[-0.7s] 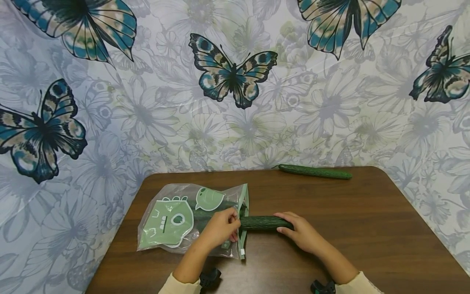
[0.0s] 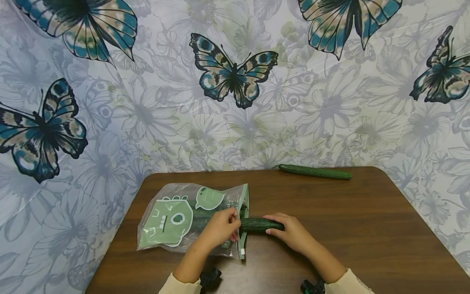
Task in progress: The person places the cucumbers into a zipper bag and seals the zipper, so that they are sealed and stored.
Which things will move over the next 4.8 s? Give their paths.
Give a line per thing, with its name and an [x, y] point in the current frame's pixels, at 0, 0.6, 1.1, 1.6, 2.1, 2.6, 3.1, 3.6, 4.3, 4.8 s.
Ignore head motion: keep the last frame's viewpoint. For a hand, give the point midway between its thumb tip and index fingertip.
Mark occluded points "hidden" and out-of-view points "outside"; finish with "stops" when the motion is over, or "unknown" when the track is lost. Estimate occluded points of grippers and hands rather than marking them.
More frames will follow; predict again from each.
dark green cucumber: [243, 224] [243, 225] [240, 225] [226, 224] [220, 224] [208, 223] [202, 223] hidden hidden hidden
right hand: [259, 222] [263, 224] [257, 224] [246, 223] [248, 224] [237, 222] [233, 226] [232, 224] [255, 200] [286, 179]

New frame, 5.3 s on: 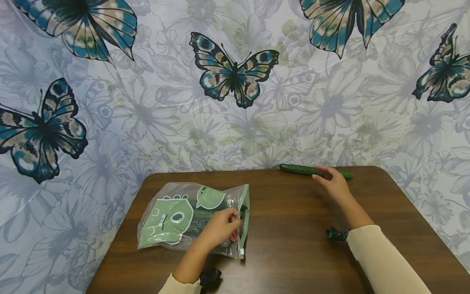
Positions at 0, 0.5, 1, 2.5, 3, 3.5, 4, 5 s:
long green cucumber: [315, 171] [315, 171] [317, 173] [310, 199] [304, 207] [292, 209] [279, 208] [257, 202]
right hand: [308, 170] [329, 169] [336, 175] [327, 206] [326, 214] [314, 214] [298, 210] [275, 204]

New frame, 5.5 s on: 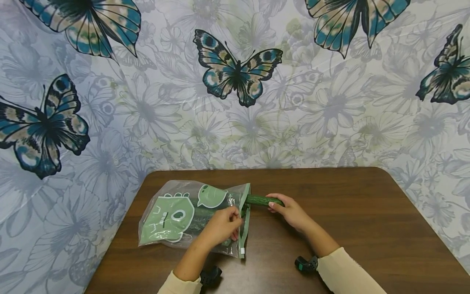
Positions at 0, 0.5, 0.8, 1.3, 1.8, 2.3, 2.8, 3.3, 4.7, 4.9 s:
long green cucumber: [245, 199] [243, 196] [243, 197] [237, 197] [225, 197] [223, 198] [220, 197] [211, 199] hidden hidden
left hand: [235, 221] [235, 221] [235, 221] [235, 221] [235, 221] [235, 221] [235, 221] [234, 221] [223, 194] [222, 187]
right hand: [262, 201] [262, 198] [267, 197] [261, 195] [250, 194] [252, 197] [249, 196] [239, 196] [252, 198] [248, 197]

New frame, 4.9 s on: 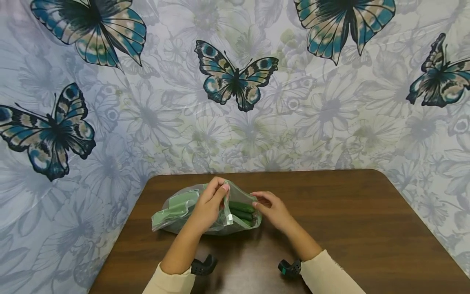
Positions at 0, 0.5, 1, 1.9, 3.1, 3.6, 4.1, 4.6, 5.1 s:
clear zipper bag with green print: [204, 210] [234, 201] [253, 197] [257, 197] [274, 195] [257, 190] stops
left hand: [222, 188] [211, 163] [213, 148] [224, 159] [206, 173] [206, 145] [217, 147] [226, 147] [228, 147]
right hand: [247, 199] [264, 179] [283, 156] [290, 151] [302, 142] [308, 149] [272, 146] [237, 145] [233, 146]

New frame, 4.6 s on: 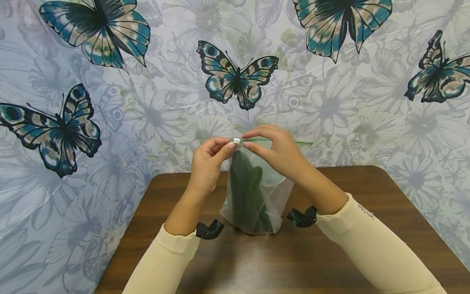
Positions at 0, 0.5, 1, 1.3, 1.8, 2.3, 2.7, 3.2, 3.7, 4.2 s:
left hand: [227, 143] [229, 144] [229, 144] [228, 144] [226, 144] [223, 144] [222, 144] [221, 145] [218, 143] [215, 143]
right hand: [238, 141] [234, 142] [237, 143] [240, 144] [248, 145] [255, 146] [262, 147] [269, 148] [277, 146] [289, 145]

